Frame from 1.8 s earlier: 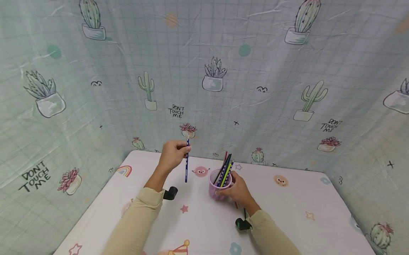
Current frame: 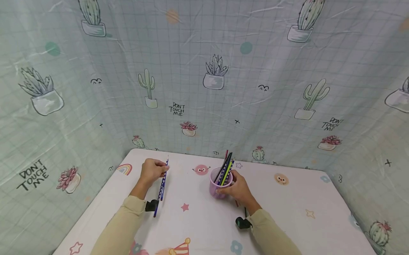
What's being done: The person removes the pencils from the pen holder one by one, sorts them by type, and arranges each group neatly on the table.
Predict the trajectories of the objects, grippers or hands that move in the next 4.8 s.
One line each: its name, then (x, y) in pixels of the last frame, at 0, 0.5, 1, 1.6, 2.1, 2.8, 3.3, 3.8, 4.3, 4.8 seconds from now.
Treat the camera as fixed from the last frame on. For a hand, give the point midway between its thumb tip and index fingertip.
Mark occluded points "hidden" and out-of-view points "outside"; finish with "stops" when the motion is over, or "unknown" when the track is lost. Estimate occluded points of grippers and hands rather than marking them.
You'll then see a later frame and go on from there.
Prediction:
blue patterned pencil: (165, 178) (164, 184) (162, 189) (161, 193) stops
left hand: (166, 167) (166, 174) (164, 179) (163, 183) (163, 184) (162, 185) (162, 186) (161, 186) (160, 184) (167, 180)

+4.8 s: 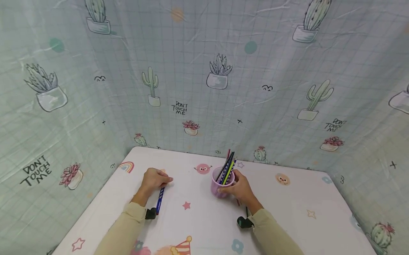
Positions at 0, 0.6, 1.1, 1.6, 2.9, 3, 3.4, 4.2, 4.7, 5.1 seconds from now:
black pencil with white eraser: hidden hidden hidden hidden hidden (228, 168) (228, 165) (247, 141) (258, 160) (257, 171)
left hand: (168, 180) (192, 179) (208, 181) (214, 180) (223, 178) stops
right hand: (221, 181) (222, 182) (222, 181) (222, 181) (233, 159) (233, 155) (231, 149) (258, 124) (260, 134) (256, 143)

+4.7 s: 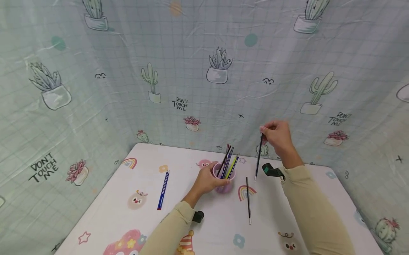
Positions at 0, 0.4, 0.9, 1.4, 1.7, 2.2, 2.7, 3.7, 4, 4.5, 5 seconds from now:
black pencil with white eraser: (259, 156) (258, 166) (257, 173) (256, 178) (254, 185) (254, 192) (252, 197) (251, 197) (250, 197) (250, 198) (252, 201)
right hand: (261, 129) (257, 139) (253, 147) (252, 155) (251, 161) (250, 168) (249, 173) (248, 176) (248, 176) (248, 177) (239, 176)

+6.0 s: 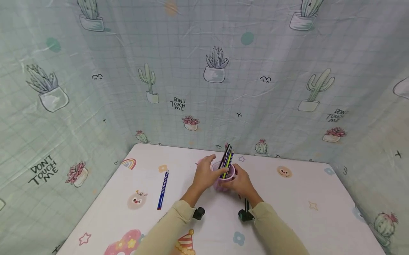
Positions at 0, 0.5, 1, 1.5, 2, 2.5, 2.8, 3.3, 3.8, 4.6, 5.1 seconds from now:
blue patterned pencil: hidden hidden hidden hidden (227, 159) (218, 154) (210, 155) (190, 163) (178, 169) (166, 181) (165, 186)
left hand: (220, 163) (230, 161) (226, 160) (226, 160) (225, 149) (214, 142) (205, 142) (188, 149) (178, 156) (169, 169) (168, 175)

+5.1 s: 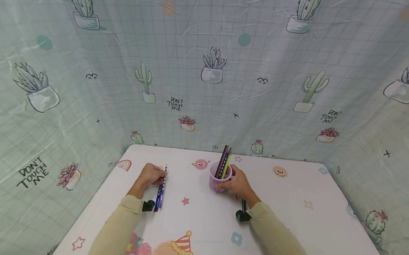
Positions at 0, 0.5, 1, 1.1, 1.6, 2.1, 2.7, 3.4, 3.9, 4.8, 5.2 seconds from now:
left hand: (164, 175) (163, 178) (162, 180) (162, 180) (163, 182) (162, 182) (166, 177) (199, 169) (217, 171) stops
right hand: (219, 177) (219, 176) (219, 177) (219, 177) (219, 177) (219, 176) (219, 177) (219, 177) (220, 176) (228, 150) (229, 144)

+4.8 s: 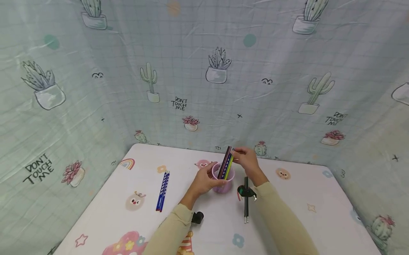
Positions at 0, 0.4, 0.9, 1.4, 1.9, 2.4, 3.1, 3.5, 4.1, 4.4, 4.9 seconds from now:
black pencil with white eraser: (228, 165) (229, 162) (237, 147) (251, 152) (255, 167) (255, 176) (253, 190) (252, 195) (251, 198) stops
right hand: (231, 151) (232, 145) (244, 126) (256, 128) (255, 142) (253, 153) (252, 167) (250, 170) (250, 176) stops

